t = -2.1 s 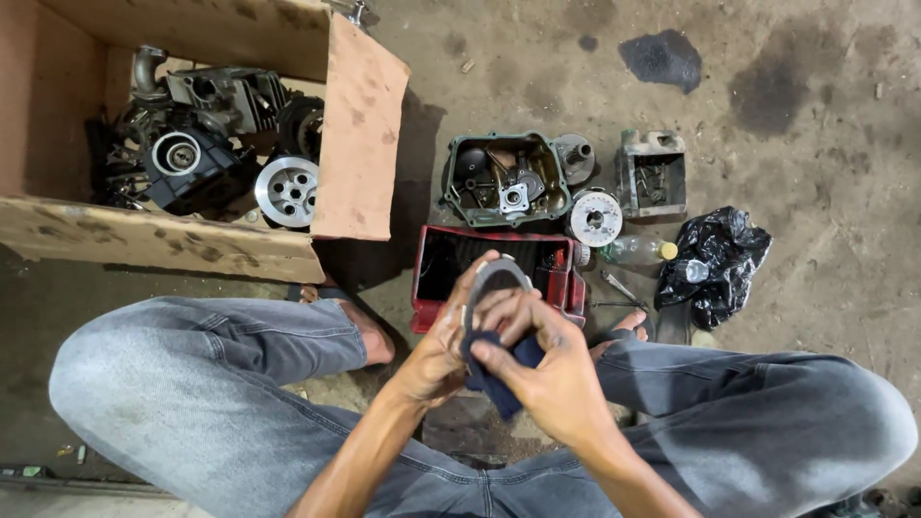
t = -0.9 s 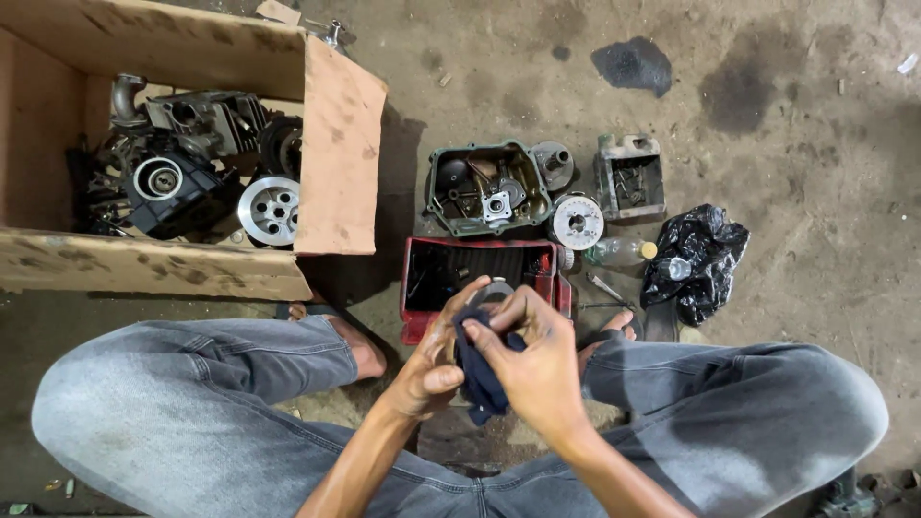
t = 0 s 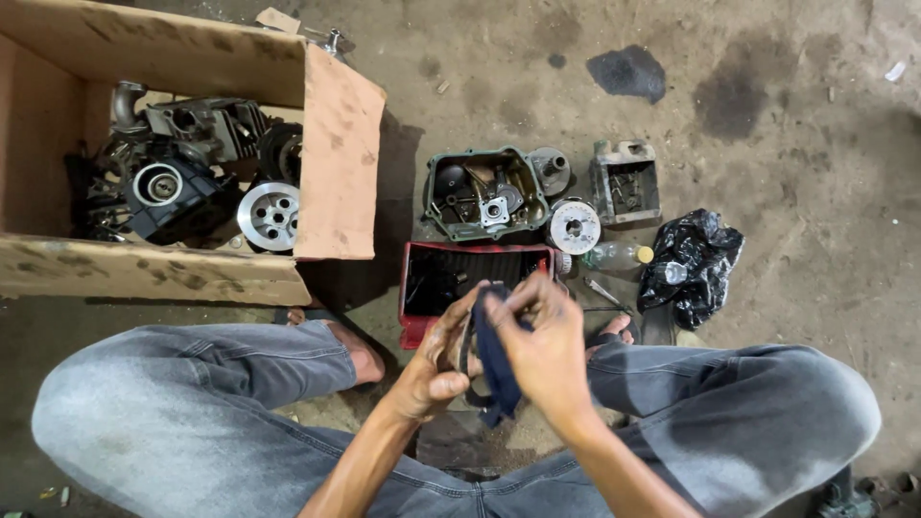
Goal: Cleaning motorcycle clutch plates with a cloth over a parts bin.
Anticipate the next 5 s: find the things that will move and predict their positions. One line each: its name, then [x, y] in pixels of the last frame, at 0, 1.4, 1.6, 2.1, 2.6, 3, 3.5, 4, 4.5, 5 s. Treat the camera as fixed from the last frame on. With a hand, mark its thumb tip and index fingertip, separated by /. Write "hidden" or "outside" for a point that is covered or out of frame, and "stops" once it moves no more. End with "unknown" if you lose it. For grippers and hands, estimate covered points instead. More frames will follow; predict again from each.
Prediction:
ring-shaped grey clutch plate: [482, 348] [498, 362] [479, 349] [454, 340] [471, 343] [461, 330] [456, 324] [442, 319] [436, 320] [438, 310]
dark blue cloth: [498, 354] [533, 310] [534, 318] [554, 317] [534, 312] [529, 331] [516, 349] [499, 354] [490, 376] [479, 397]
left hand: [467, 390]/[487, 285] [459, 373]/[523, 313] [441, 369]/[497, 298] [394, 360]/[485, 283] [416, 351]/[501, 293] [409, 356]/[486, 282] [406, 360]/[465, 269] [392, 357]/[433, 264] [371, 335]/[433, 245] [431, 355]/[420, 240]
right hand: [485, 305]/[505, 318] [506, 300]/[513, 272] [516, 309]/[517, 291] [527, 305]/[538, 267] [503, 300]/[516, 283] [495, 318]/[519, 304] [500, 311]/[521, 311] [479, 331]/[500, 329] [482, 340]/[508, 344] [469, 356]/[491, 362]

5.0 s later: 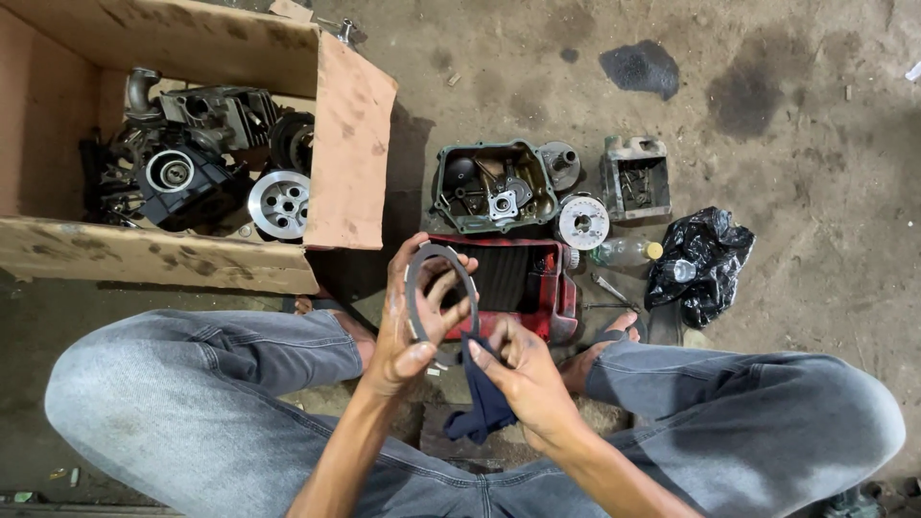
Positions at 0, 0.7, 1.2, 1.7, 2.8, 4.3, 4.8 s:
ring-shaped grey clutch plate: [442, 305] [454, 305] [444, 301] [472, 309] [484, 339] [497, 344] [490, 352]
dark blue cloth: [482, 393] [477, 377] [487, 367] [486, 351] [511, 327] [529, 411] [522, 334]
left hand: [434, 349]/[424, 235] [443, 346]/[438, 238] [431, 346]/[430, 231] [472, 378]/[464, 250] [482, 414]/[482, 268] [503, 407]/[507, 290] [475, 386]/[502, 276]
right hand: [472, 352]/[494, 358] [464, 355]/[495, 360] [470, 353]/[502, 357] [462, 337]/[497, 338] [492, 279]/[514, 290] [489, 373]/[515, 374] [507, 319]/[528, 320]

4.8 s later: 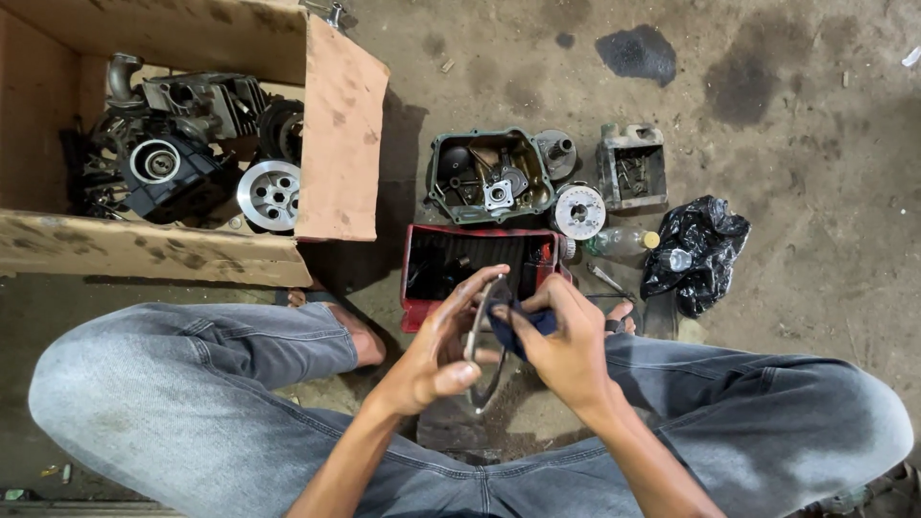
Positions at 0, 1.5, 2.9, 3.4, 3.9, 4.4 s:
ring-shaped grey clutch plate: [488, 345] [486, 332] [503, 386] [498, 401] [511, 403] [517, 400]
dark blue cloth: [520, 327] [519, 324] [580, 302] [551, 293] [556, 297] [571, 301]
left hand: [474, 381]/[500, 269] [505, 414]/[498, 260] [473, 337]/[543, 346] [471, 319]/[553, 395] [486, 317]/[551, 423] [496, 326]/[565, 408]
right hand: [504, 312]/[526, 313] [499, 312]/[511, 295] [535, 330]/[560, 333] [506, 347]/[506, 347] [495, 366]/[493, 369] [516, 345]/[517, 346]

